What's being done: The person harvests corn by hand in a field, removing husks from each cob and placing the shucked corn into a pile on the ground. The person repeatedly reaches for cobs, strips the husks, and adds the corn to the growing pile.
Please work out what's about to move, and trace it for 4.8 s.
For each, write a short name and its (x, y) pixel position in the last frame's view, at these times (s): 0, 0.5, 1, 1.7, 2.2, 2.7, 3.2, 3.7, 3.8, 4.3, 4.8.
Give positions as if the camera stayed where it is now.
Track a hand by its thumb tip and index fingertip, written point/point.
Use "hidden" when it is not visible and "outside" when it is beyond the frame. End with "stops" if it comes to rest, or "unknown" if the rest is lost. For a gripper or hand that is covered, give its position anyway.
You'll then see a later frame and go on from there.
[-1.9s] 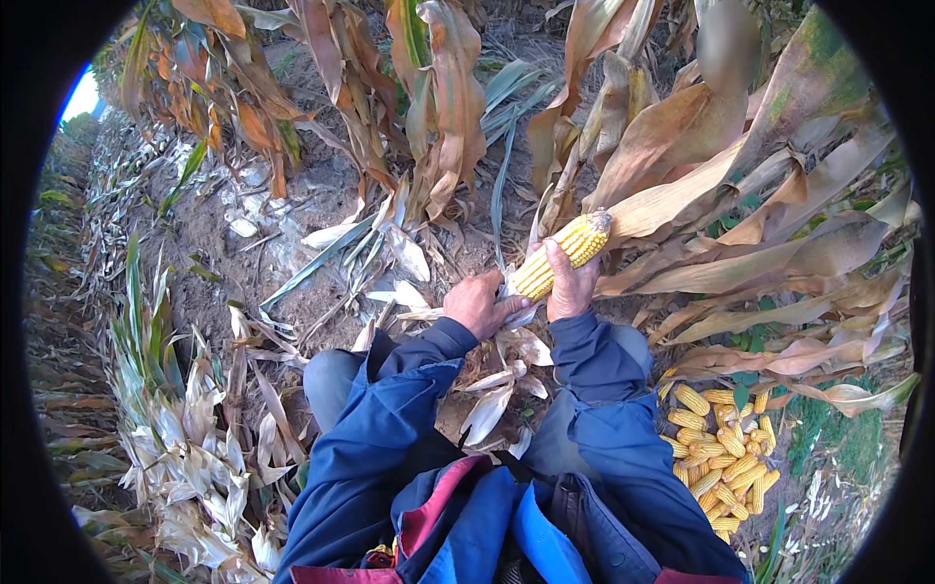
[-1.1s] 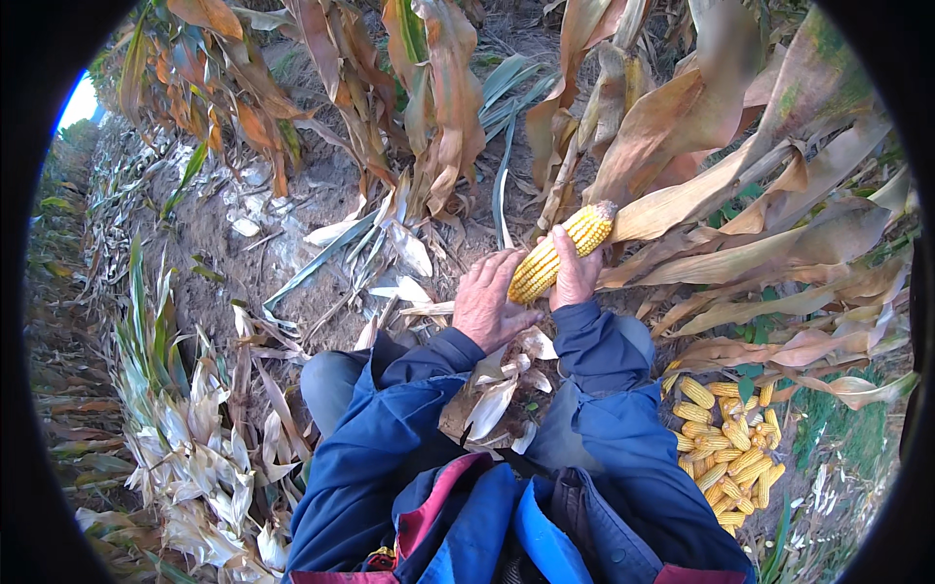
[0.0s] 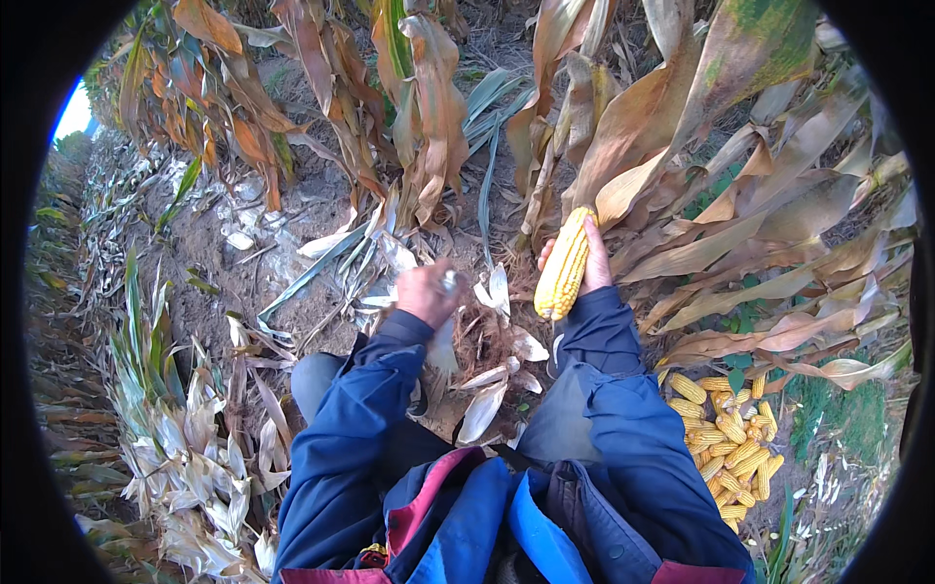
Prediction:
large yellow corn cob: (565, 264) (753, 404) hidden hidden hidden hidden hidden hidden hidden hidden hidden
pale dry corn husk: (441, 314) (132, 445) hidden hidden hidden hidden hidden hidden hidden hidden hidden
corn stalk with long green leaves: (373, 223) (373, 223) (373, 223) (373, 223) (395, 200) (395, 226) (367, 216) (343, 205) (322, 211) (217, 283) (166, 168)
small green-husked corn ear: hidden hidden hidden hidden (418, 234) (406, 264) (367, 285) (283, 280) (248, 283) (104, 374) hidden
left hand: (459, 273)/(447, 273) (151, 412)/(127, 410) (318, 296)/(307, 288) (415, 259)/(416, 242) (421, 249)/(404, 243) (409, 287)/(398, 280) (372, 300)/(372, 298) (281, 306)/(268, 299) (243, 311)/(229, 305) (101, 410)/(88, 391) unknown
right hand: (595, 220)/(566, 230) (770, 404)/(764, 391) (614, 360)/(625, 322) (462, 323)/(453, 314) (474, 323)/(469, 315) (455, 314)/(449, 303) (424, 319)/(421, 305) (417, 346)/(418, 335) (417, 348)/(417, 335) (429, 352)/(427, 337) (239, 282)/(271, 127)

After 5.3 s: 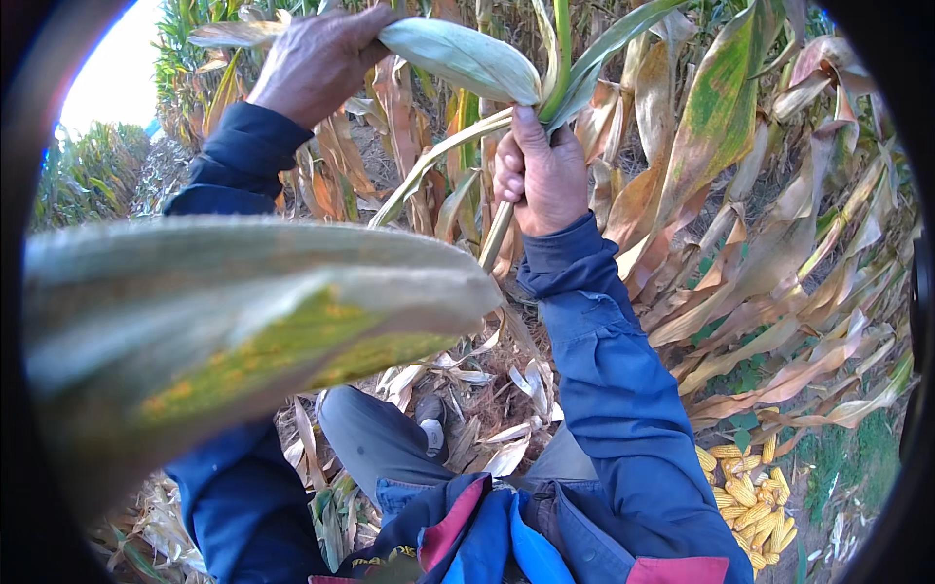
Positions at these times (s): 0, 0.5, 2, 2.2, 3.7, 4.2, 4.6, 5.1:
corn stalk with long green leaves: (529, 146) (579, 240) (377, 317) stops
small green-husked corn ear: (460, 58) (547, 318) (160, 543) (185, 540) (501, 375) (506, 384) (507, 377) (532, 333)
left hand: (395, 46)/(394, 30) (510, 329)/(506, 320) (123, 535)/(122, 538) (169, 533)/(169, 536) (507, 349)/(503, 346) (511, 356)/(510, 355) (507, 360)/(508, 357) (464, 339)/(471, 343)
right hand: (523, 108)/(507, 121) (595, 163)/(576, 167) (484, 344)/(480, 343) (495, 342)/(490, 341) (511, 354)/(509, 355) (512, 363)/(520, 364) (519, 348)/(521, 351) (578, 317)/(573, 317)

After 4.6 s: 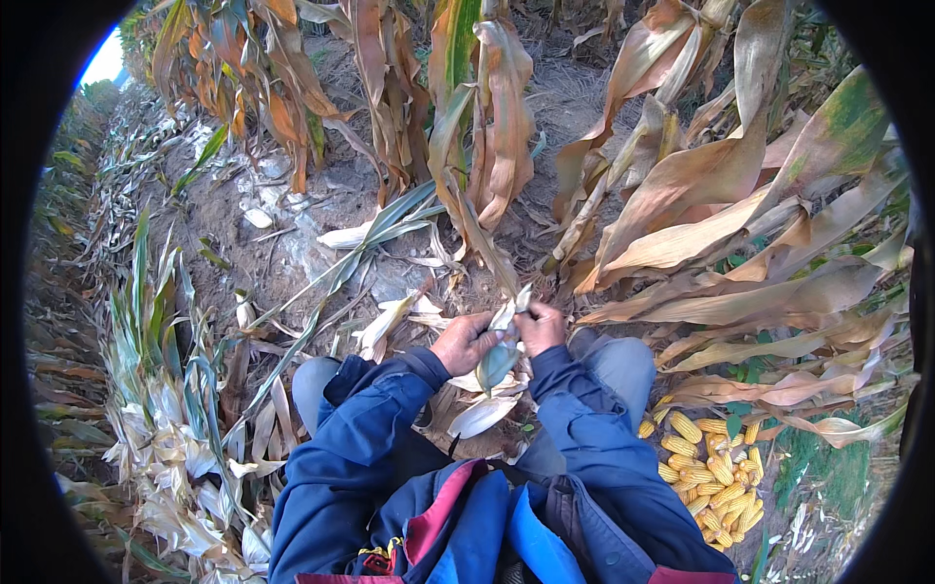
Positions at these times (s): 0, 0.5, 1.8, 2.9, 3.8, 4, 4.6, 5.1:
corn stalk with long green leaves: (351, 257) (351, 257) (351, 257) (351, 257) (351, 257) (351, 257) (390, 271) (170, 416)
small green-husked corn ear: (498, 350) (532, 301) (428, 255) (577, 335) hidden hidden hidden hidden
pale green corn husk: hidden (480, 319) (485, 326) (525, 353) hidden hidden hidden hidden
left hand: (499, 334)/(500, 327) (447, 318)/(456, 321) (429, 251)/(446, 259) (542, 379)/(539, 366) (317, 326)/(310, 321) (352, 297)/(340, 285) (367, 318)/(360, 323) (229, 459)/(225, 463)
right hand: (513, 313)/(514, 315) (585, 277)/(579, 275) (520, 356)/(517, 344) (572, 335)/(576, 319) (719, 371)/(730, 360) (690, 355)/(700, 339) (662, 333)/(673, 322) (656, 335)/(666, 321)

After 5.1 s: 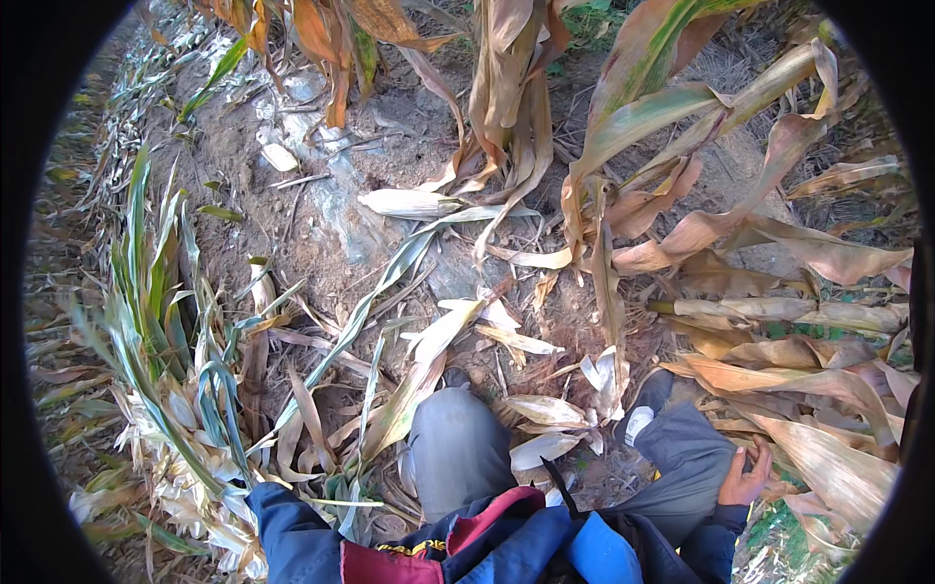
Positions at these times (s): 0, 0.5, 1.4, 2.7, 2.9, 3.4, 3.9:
corn stalk with long green leaves: (183, 431) (172, 403) stops
white-husked corn ear: (406, 203) (409, 203) (395, 221) (631, 454) (642, 458) (691, 463) (635, 478)
left hand: (252, 461)/(247, 463) (405, 221)/(401, 196) (435, 227)/(435, 221) (609, 360)/(576, 372) (630, 365)/(599, 370) (666, 505)/(655, 496) (668, 463)/(641, 489)
right hand: (744, 452)/(757, 438) (745, 445)/(757, 433) (752, 443)/(762, 434) (619, 493)/(627, 447) (633, 492)/(620, 466) (681, 444)/(653, 451) (656, 445)/(622, 435)

